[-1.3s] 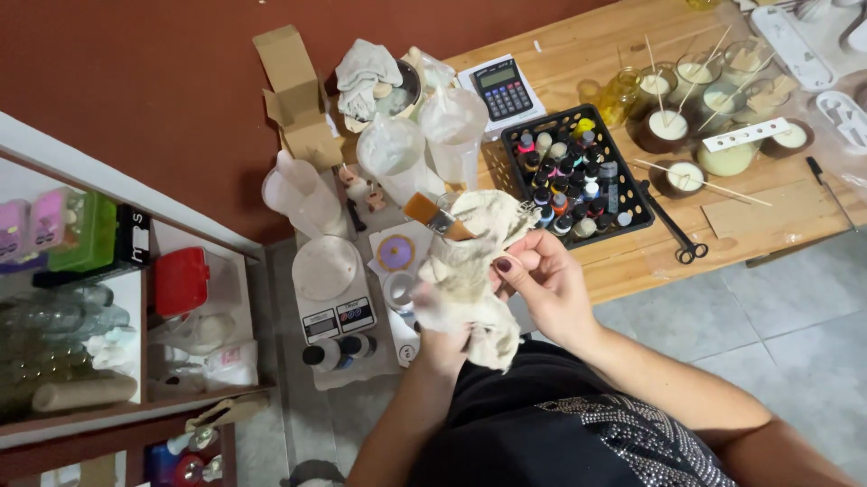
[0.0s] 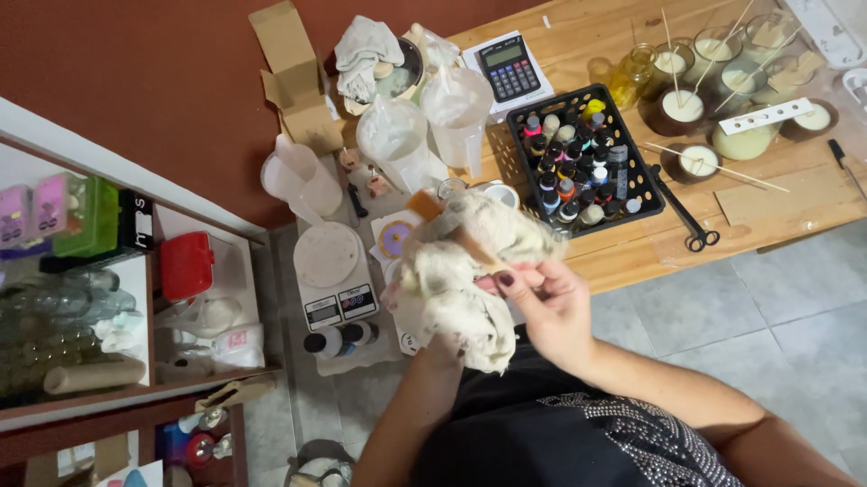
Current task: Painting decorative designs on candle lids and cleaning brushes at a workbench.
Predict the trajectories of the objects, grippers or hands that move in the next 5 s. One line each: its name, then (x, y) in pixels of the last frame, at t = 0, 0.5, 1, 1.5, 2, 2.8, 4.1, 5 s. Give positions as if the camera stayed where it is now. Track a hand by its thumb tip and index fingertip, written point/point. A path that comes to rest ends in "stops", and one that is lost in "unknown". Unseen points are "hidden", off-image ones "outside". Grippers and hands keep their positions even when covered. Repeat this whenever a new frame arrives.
flat paintbrush with orange bristles and wooden handle: (470, 245) (472, 240) (482, 243) (497, 278) (521, 288) (552, 280) (530, 288) (601, 306)
stained cream cloth rag: (465, 277) (480, 284) (446, 282) (427, 277) (467, 296) (466, 303) (461, 306) (458, 284)
left hand: (466, 314)/(471, 295) (464, 330)/(474, 308) (438, 317)/(459, 301) (414, 257)/(435, 238) (454, 275)/(448, 259) (437, 279)/(453, 255) (423, 266)/(469, 232) (434, 262)/(471, 225)
right hand: (510, 278)/(502, 272) (508, 278)/(502, 268) (513, 279)/(517, 269) (533, 306)/(525, 298) (580, 305)/(573, 299) (604, 304)/(607, 300) (607, 299)/(586, 285) (640, 364)/(653, 342)

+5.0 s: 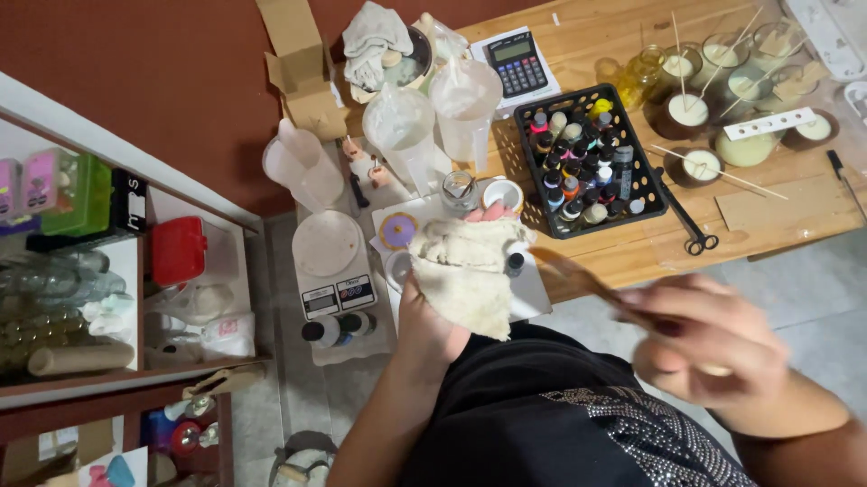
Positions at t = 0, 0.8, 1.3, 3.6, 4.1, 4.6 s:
flat paintbrush with orange bristles and wooden handle: (610, 296) (517, 297) (554, 276) (543, 260) (523, 248) (523, 248)
stained cream cloth rag: (465, 271) (478, 296) (493, 306) hidden hidden (393, 395)
left hand: (441, 247)/(480, 212) (442, 256)/(515, 242) (475, 282)/(501, 265) unknown
right hand: (648, 354)/(660, 334) (543, 368)/(588, 330) (572, 278)/(577, 274) (560, 288)/(562, 282) (545, 296)/(552, 295) (415, 389)/(375, 370)

